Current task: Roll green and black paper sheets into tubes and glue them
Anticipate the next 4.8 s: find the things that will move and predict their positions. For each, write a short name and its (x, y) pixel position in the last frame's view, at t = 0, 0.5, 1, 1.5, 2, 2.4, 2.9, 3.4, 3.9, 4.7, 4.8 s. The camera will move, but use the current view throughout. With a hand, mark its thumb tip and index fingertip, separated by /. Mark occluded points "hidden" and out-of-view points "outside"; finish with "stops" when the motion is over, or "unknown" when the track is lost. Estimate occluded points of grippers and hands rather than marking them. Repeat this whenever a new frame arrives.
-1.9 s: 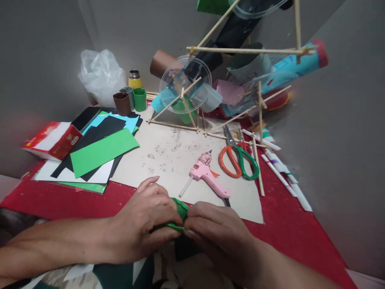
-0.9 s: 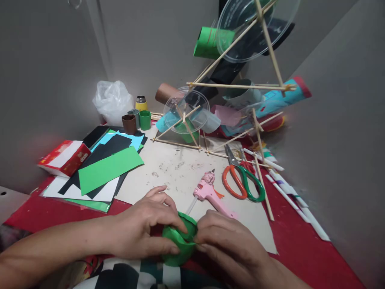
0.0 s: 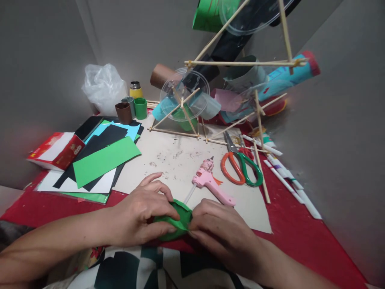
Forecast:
green paper tube: (178, 220) (181, 220) (181, 224) (178, 235) (180, 236) (188, 221) (186, 223) (183, 209) (185, 229) (172, 205) (171, 203)
left hand: (176, 229)/(182, 224) (175, 229)/(175, 234) (179, 236)/(180, 237) (179, 236)/(181, 234) (180, 241)/(182, 234) (181, 239)/(177, 243) (177, 240)/(177, 239) (184, 232)/(184, 229) (188, 215)/(191, 209) (164, 184)/(169, 190) (164, 183)/(168, 189)
right hand: (192, 230)/(189, 236) (194, 233)/(191, 241) (189, 238)/(186, 240) (191, 241)/(185, 240) (198, 242)/(192, 246) (194, 238)/(188, 242) (196, 241)/(191, 244) (196, 208)/(191, 202) (200, 215)/(190, 213) (205, 202)/(194, 196) (204, 198)/(193, 195)

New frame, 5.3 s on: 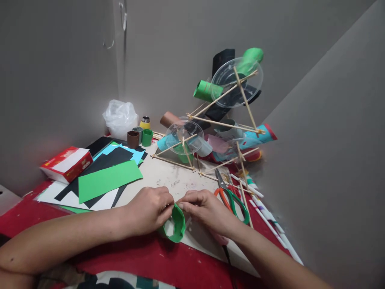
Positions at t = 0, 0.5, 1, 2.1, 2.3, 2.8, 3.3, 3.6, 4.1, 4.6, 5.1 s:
green paper tube: (174, 224) (171, 215) (170, 217) (172, 203) (175, 194) (182, 204) (187, 194) (196, 207) (189, 205) (191, 215) (188, 204)
left hand: (172, 206)/(172, 211) (165, 201)/(166, 206) (166, 204)/(167, 211) (169, 199)/(166, 203) (167, 183)/(169, 175) (171, 185)/(170, 192) (175, 199)/(176, 206) (187, 220)/(191, 220) (184, 200)/(184, 216) (190, 216)/(193, 230) (181, 196)/(186, 201)
right hand: (177, 204)/(178, 215) (173, 200)/(173, 209) (175, 203)/(175, 209) (182, 196)/(186, 208) (190, 190)/(188, 195) (204, 202)/(195, 193) (219, 197)/(205, 204) (210, 205)/(211, 225) (210, 221)/(202, 217) (209, 225)/(207, 246) (209, 232)/(206, 227)

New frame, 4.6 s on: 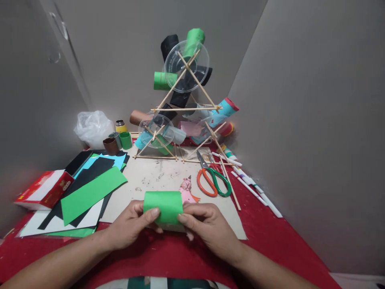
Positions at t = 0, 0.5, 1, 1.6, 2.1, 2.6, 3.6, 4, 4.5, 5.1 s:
green paper tube: (163, 207) (160, 198) (160, 203) (163, 215) (166, 211) (157, 195) (162, 198) (164, 203) stops
left hand: (160, 210)/(168, 221) (153, 192)/(161, 196) (155, 200)/(164, 207) (157, 216)/(161, 231) (157, 216)/(165, 226) (154, 202)/(155, 210) (154, 203)/(157, 210) (159, 213)/(168, 215) (156, 202)/(160, 215) (157, 205)/(166, 214)
right hand: (178, 212)/(182, 232) (181, 218)/(177, 215) (179, 217)/(176, 227) (184, 209)/(193, 226) (182, 208)/(195, 222) (187, 202)/(183, 202) (176, 209)/(177, 211) (178, 203)/(179, 212) (178, 209)/(179, 214) (174, 219)/(172, 221)

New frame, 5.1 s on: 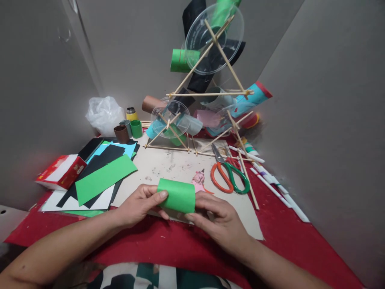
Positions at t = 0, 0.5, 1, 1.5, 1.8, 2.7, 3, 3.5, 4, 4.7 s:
green paper tube: (177, 196) (183, 197) (183, 202) (178, 198) (176, 200) (169, 196) (173, 197) (174, 196) (173, 195) (179, 195)
left hand: (170, 196)/(178, 205) (174, 208)/(176, 218) (174, 207)/(178, 217) (174, 201)/(181, 199) (175, 204)/(180, 207) (167, 189)/(176, 194) (171, 198)/(179, 199) (172, 204)/(180, 202) (171, 200)/(176, 199) (169, 201)/(169, 211)
right hand: (188, 211)/(185, 213) (194, 209)/(193, 215) (193, 206)/(189, 212) (189, 205)/(196, 216) (193, 200)/(194, 213) (183, 212)/(183, 214) (188, 201)/(193, 215) (184, 205)/(188, 217) (185, 210)/(185, 210) (192, 200)/(194, 209)

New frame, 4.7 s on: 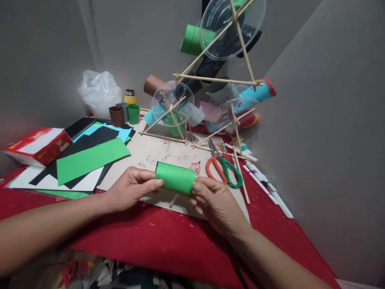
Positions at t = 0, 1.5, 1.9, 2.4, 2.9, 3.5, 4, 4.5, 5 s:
green paper tube: (175, 178) (173, 182) (174, 178) (142, 158) (144, 160) (142, 158) (152, 166) (169, 188) (167, 187)
left hand: (163, 183)/(161, 195) (162, 181)/(163, 195) (162, 189)/(169, 189) (146, 159)/(147, 151) (153, 156)/(158, 139) (144, 159)/(139, 120) (156, 182)/(157, 140) (163, 184)/(183, 171) (164, 193)/(175, 155)
right hand: (189, 183)/(189, 194) (186, 185)/(188, 197) (189, 177)/(189, 187) (192, 177)/(183, 184) (189, 184)/(179, 194) (188, 185)/(178, 196) (199, 179)/(189, 189) (174, 204)/(163, 202) (181, 197)/(176, 200)

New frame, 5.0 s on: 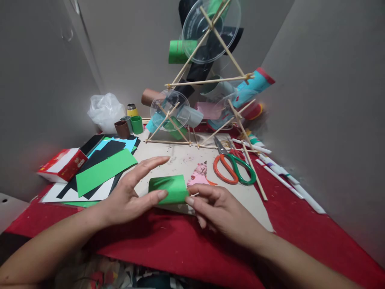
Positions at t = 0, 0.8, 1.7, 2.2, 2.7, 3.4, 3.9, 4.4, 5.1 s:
green paper tube: (168, 190) (163, 232) (156, 172) (154, 170) (159, 172) (160, 177) (162, 178) (161, 178) (156, 171)
pink hot glue gun: (200, 178) (200, 178) (199, 184) (225, 171) (205, 213) (189, 207) (186, 209) (189, 206) (193, 201)
left hand: (165, 196)/(170, 160) (173, 218)/(172, 222) (151, 168)/(151, 169) (150, 168)/(151, 169) (157, 175)/(157, 176) (160, 179)/(159, 179) (160, 181)/(163, 174) (160, 181)/(163, 173) (156, 174)/(156, 167)
right hand: (183, 199)/(180, 202) (177, 211)/(182, 227) (202, 189)/(196, 171) (211, 179)/(208, 161) (190, 213)/(194, 178) (186, 209)/(198, 168) (185, 209)/(196, 169) unknown

